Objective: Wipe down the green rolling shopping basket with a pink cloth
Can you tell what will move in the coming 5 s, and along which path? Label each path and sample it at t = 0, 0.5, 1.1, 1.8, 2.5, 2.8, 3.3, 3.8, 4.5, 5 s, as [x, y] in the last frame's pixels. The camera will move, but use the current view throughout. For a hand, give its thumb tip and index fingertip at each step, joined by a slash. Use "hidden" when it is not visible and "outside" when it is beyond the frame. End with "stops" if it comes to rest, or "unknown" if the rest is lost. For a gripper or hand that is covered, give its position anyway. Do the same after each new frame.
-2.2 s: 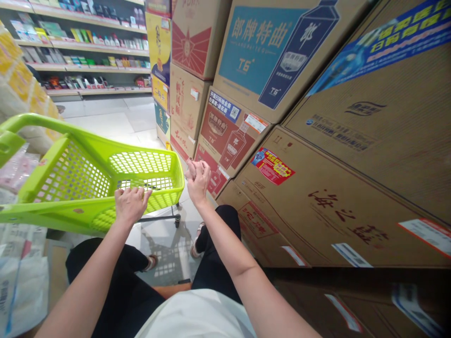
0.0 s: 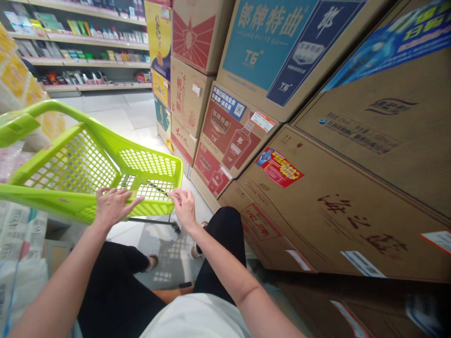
green rolling shopping basket: [111, 174] [118, 169] [124, 164] [121, 162] [122, 158] [124, 157] [124, 156] [123, 152] [125, 150] [124, 147]
pink cloth: [177, 196] [192, 177] [193, 176] [186, 189] [184, 185] [183, 188] [179, 181] [173, 175] [179, 175] [175, 176]
left hand: [140, 197]/[132, 201] [138, 195]/[127, 199] [142, 197]/[126, 193] [141, 197]/[126, 193] [144, 189]/[128, 188] [155, 188]/[148, 185] [156, 189]/[147, 203] [151, 182]/[141, 197] [152, 180]/[141, 194] [152, 178]/[143, 192]
right hand: [173, 196]/[172, 193] [189, 166]/[187, 166] [192, 174]/[189, 172] [186, 187]/[183, 184] [185, 183]/[183, 180] [181, 188]/[178, 186] [178, 179]/[176, 177] [172, 175]/[170, 173] [178, 175]/[176, 172] [174, 176]/[172, 174]

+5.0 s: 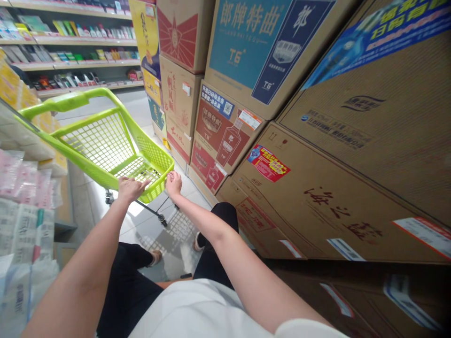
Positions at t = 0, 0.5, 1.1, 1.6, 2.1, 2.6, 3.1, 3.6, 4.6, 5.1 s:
green rolling shopping basket: [118, 153] [119, 151] [119, 152] [120, 153] [115, 153] [112, 156] [114, 163] [115, 166] [120, 167] [122, 166]
pink cloth: [171, 177] [162, 185] [158, 191] [156, 197] [153, 200] [174, 182] [176, 186] [174, 181] [183, 178] [172, 179]
left hand: [148, 181]/[141, 195] [147, 179]/[139, 193] [147, 180]/[140, 193] [148, 181]/[142, 193] [138, 187]/[137, 191] [131, 177]/[129, 175] [129, 179]/[129, 182] [121, 180]/[121, 183] [135, 179]/[135, 183] [137, 178]/[135, 181]
right hand: [169, 177]/[167, 175] [161, 182]/[159, 181] [157, 189]/[155, 188] [154, 195]/[153, 194] [153, 196]/[151, 195] [172, 183]/[172, 182] [175, 186]/[174, 183] [173, 182]/[172, 178] [183, 179]/[182, 176] [174, 180]/[172, 177]

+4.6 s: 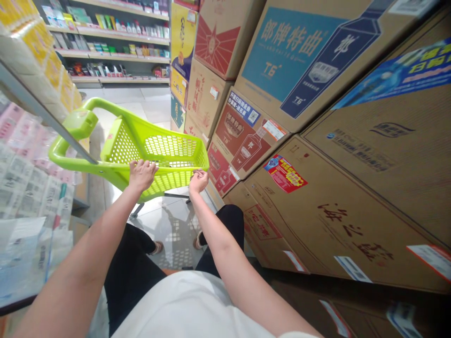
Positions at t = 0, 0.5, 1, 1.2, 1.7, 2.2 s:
green rolling shopping basket: [144, 155] [146, 154] [145, 151] [144, 151] [143, 151] [134, 153]
pink cloth: [198, 175] [188, 174] [170, 172] [195, 171] [191, 165] [172, 165]
right hand: [198, 175]/[197, 172] [190, 175]/[188, 172] [170, 175]/[166, 171] [196, 173]/[193, 169] [189, 167]/[184, 163] [170, 170]/[165, 164]

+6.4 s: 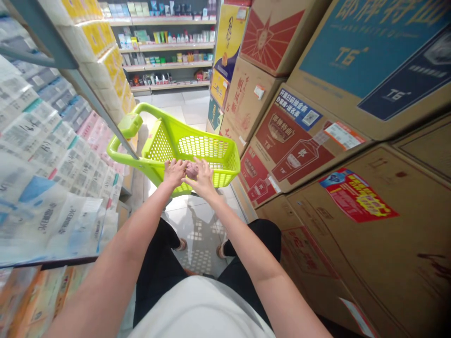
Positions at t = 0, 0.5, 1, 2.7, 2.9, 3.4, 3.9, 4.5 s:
pink cloth: [192, 171] [209, 167] [188, 170] [231, 172] [200, 169] [217, 168] [226, 171] [237, 174]
left hand: [185, 170]/[189, 164] [187, 172]/[187, 161] [177, 168]/[172, 170] [181, 166]/[175, 169] [186, 166]/[181, 168] [186, 166]/[182, 167] [184, 167]/[180, 168] [183, 168]/[178, 171]
right hand: [186, 175]/[190, 162] [212, 172]/[210, 167] [189, 174]/[188, 166] [237, 172]/[234, 166] [206, 171]/[201, 163] [220, 171]/[217, 162] unknown

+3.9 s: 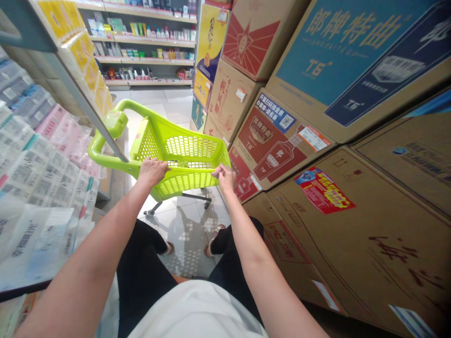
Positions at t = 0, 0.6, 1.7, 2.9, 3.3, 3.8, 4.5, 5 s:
green rolling shopping basket: [166, 153] [165, 157] [165, 157] [167, 157] [167, 158] [167, 158] [174, 160] [176, 158]
pink cloth: [212, 172] [222, 175] [207, 195] hidden [219, 181] [201, 181] [208, 183] [177, 181]
left hand: [169, 169]/[164, 170] [168, 170]/[163, 173] [169, 171]/[165, 173] [169, 172]/[164, 174] [169, 172]/[164, 174] [170, 170]/[164, 172] [174, 180]/[175, 177] [156, 170]/[141, 160]

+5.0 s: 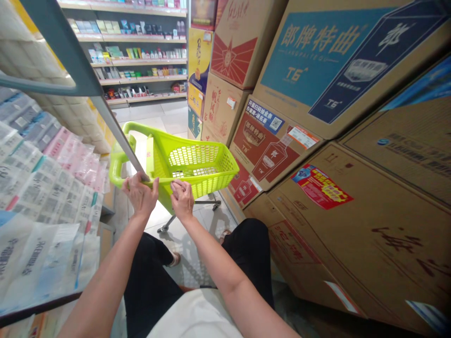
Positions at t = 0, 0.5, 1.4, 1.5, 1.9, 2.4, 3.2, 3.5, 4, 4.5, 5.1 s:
pink cloth: [178, 189] [169, 191] [189, 188] [180, 192] [192, 189] [188, 191] [178, 199] [194, 194] [162, 198] [162, 201] [198, 193]
left hand: [157, 179]/[142, 171] [152, 178]/[140, 170] [154, 188]/[142, 179] [164, 188]/[160, 179] [170, 183]/[170, 179] [169, 186]/[170, 179] [169, 188]/[171, 183] [163, 187]/[168, 182] [157, 187]/[163, 181] stops
right hand: [176, 195]/[174, 184] [166, 196]/[165, 185] [184, 196]/[187, 182] [177, 200]/[178, 188] [188, 194]/[191, 184] [187, 191]/[183, 187] [184, 198]/[184, 192] [187, 189]/[191, 184] [160, 202]/[158, 193] [161, 209]/[158, 197] [194, 194]/[191, 190]

